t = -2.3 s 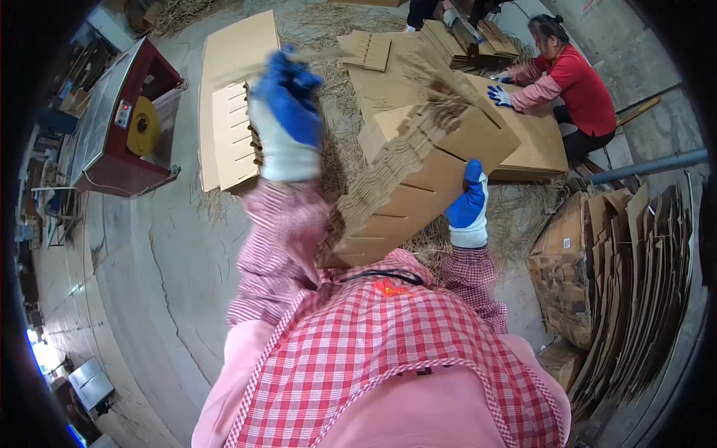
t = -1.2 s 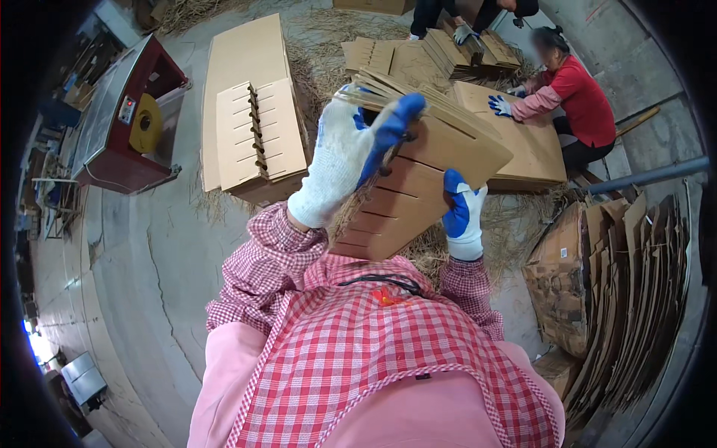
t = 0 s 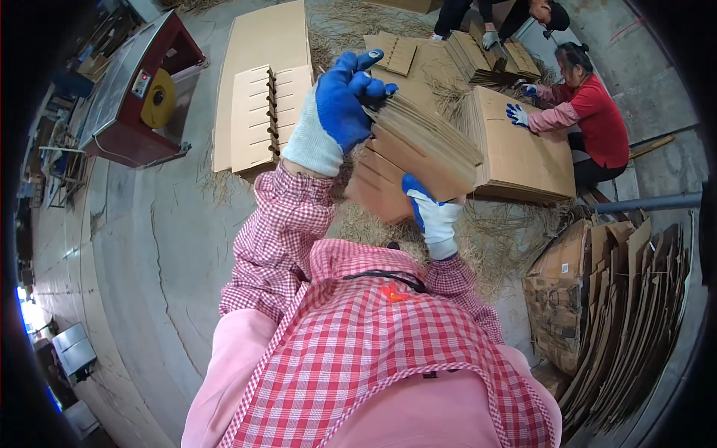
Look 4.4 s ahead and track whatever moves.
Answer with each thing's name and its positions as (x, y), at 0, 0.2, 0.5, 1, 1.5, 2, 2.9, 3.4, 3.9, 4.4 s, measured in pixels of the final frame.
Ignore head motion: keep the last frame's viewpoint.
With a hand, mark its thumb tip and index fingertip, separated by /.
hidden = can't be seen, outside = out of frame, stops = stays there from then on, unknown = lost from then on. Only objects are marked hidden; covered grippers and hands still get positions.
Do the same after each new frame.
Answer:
stack of slotted cardboard dividers: (414, 155) (416, 149) (404, 153) (379, 179) (343, 253) (340, 264) (338, 267) (335, 268) (341, 263) (351, 267)
left hand: (354, 54)/(375, 55) (334, 52)/(359, 48) (333, 28)/(365, 23) (394, 120)/(369, 59) (371, 229)/(354, 179) (378, 244)/(366, 203) (384, 241)/(360, 214) (386, 252)/(371, 224) (393, 241)/(371, 226) (397, 243)/(392, 227)
right hand: (407, 183)/(437, 162) (404, 183)/(438, 159) (392, 178)/(400, 162) (420, 170)/(415, 160) (414, 194)/(417, 176) (404, 180)/(401, 173) (403, 148)/(386, 158) (410, 167)/(401, 188) (411, 155)/(390, 187) (376, 208)/(377, 223)

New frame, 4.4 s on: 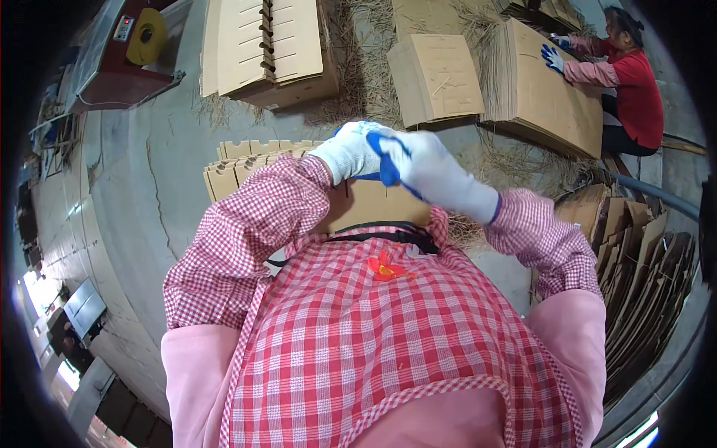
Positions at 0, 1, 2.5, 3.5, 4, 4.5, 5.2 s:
stack of slotted cardboard dividers: (350, 199) (355, 209) (342, 13) outside outside outside outside
left hand: (405, 176)/(401, 155) (433, 191)/(410, 157) outside (219, 17)/(225, 19) (202, 8)/(200, 13) outside outside
right hand: (382, 135)/(383, 152) (532, 29)/(519, 34) (378, 135)/(410, 54) (347, 3)/outside outside outside outside

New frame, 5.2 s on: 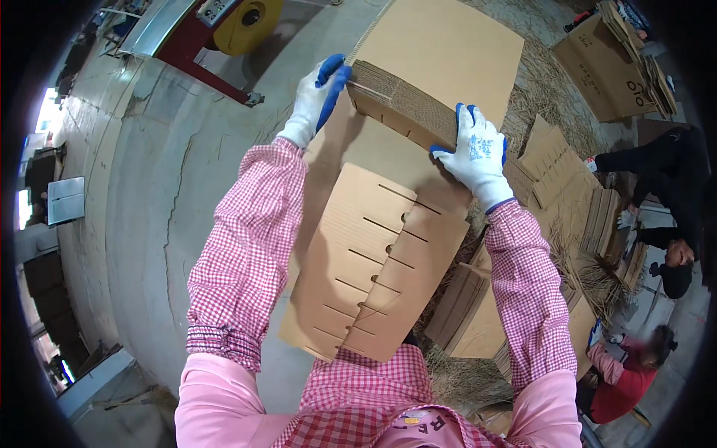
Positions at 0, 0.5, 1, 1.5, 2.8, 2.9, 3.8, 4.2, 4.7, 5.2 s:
stack of slotted cardboard dividers: (414, 112) (425, 119) (430, 123) (439, 124) (432, 124) (431, 124) (505, 252) (417, 301) (412, 295) (407, 299)
left hand: (344, 68)/(344, 60) (307, 62)/(305, 57) (357, 57)/(359, 51) (365, 59)/(365, 54) (363, 57)/(365, 59) (363, 58)/(365, 60) (295, 205)/(297, 189) (341, 249)/(321, 210) stops
right hand: (440, 148)/(465, 104) (437, 149)/(459, 110) (433, 149)/(463, 99) (432, 146)/(462, 99) (439, 155)/(472, 102) (439, 156)/(469, 110) (523, 267)/(517, 251) (428, 324)/(427, 313) (416, 312)/(417, 301) (412, 310)/(422, 307)

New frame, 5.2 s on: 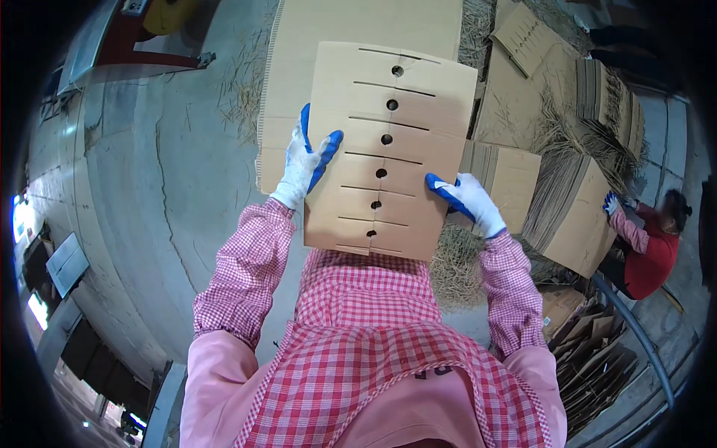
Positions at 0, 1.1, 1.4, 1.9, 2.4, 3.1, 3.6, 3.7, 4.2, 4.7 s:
stack of slotted cardboard dividers: (423, 159) (418, 168) (418, 167) (397, 145) stops
stack of die-cut cardboard sheets: (513, 188) (513, 188) (513, 188) (513, 188) (494, 186) (493, 188) (517, 186) (524, 196) (516, 194) (482, 233)
left hand: (337, 137)/(309, 108) (338, 130)/(316, 104) (332, 129)/(313, 107) (455, 262)/(461, 235) (477, 197)/(458, 180) (482, 194)/(464, 180) (498, 206)/(489, 188) (497, 207)/(493, 195) (495, 201)/(496, 184) (452, 246)/(453, 235)
right hand: (431, 179)/(439, 180) (428, 173)/(437, 160) (419, 170)/(431, 158) (473, 215)/(479, 213) (518, 195)/(527, 194) (516, 193)/(518, 188) (532, 215)/(539, 204) (534, 224)/(540, 212) (522, 224)/(527, 216) (492, 262)/(502, 249)

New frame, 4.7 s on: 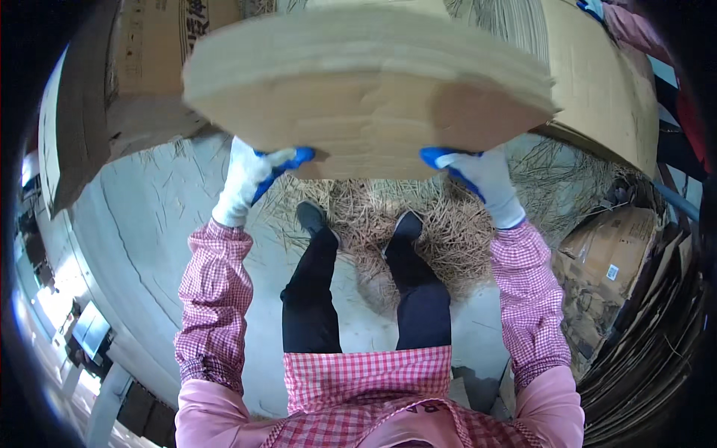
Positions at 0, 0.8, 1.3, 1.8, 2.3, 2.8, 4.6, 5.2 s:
stack of die-cut cardboard sheets: (370, 106) (324, 161) (294, 169) (262, 146) (264, 151) (268, 195) (305, 190) (327, 191)
left hand: (298, 154)/(292, 134) (285, 212)/(255, 156) (272, 184)/(255, 156) (236, 156)/(211, 135) (235, 153)/(210, 139) (264, 213)/(238, 196) (264, 207)/(243, 175) (280, 207)/(265, 177)
right hand: (433, 160)/(447, 125) (373, 185)/(369, 158) (309, 170)/(301, 134) (258, 145)/(248, 109) (258, 141)/(256, 108) (296, 199)/(283, 172) (396, 194)/(385, 156) (394, 195)/(388, 149)

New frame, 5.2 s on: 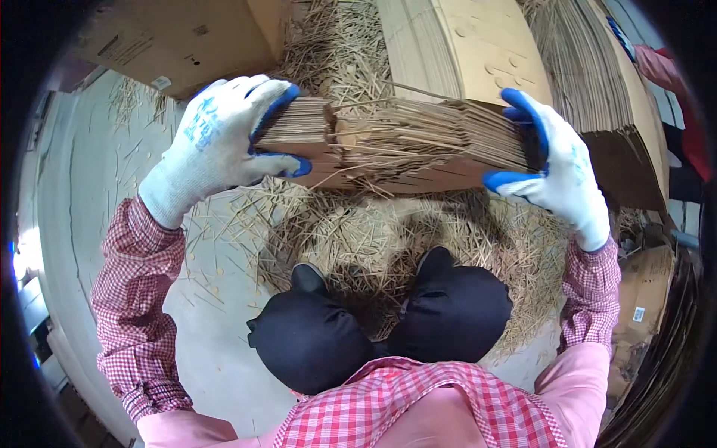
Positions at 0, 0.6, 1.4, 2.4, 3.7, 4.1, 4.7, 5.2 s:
stack of die-cut cardboard sheets: (392, 146) (373, 140) (367, 144) (407, 130) (563, 135) (555, 75) (512, 92) (519, 73)
left hand: (288, 162)/(288, 86) (258, 134)/(260, 36) (279, 178)/(269, 162) (238, 83)/(257, 68) (485, 13)/(474, 18) (386, 102)/(383, 119) (239, 99)/(271, 78) (300, 78)/(336, 74)
right hand: (494, 180)/(510, 97) (478, 195)/(487, 156) (435, 185)/(438, 167) (567, 144)/(555, 124) (611, 155)/(604, 133) (574, 130)/(575, 100) (564, 121)/(552, 96) (526, 150)/(534, 119)

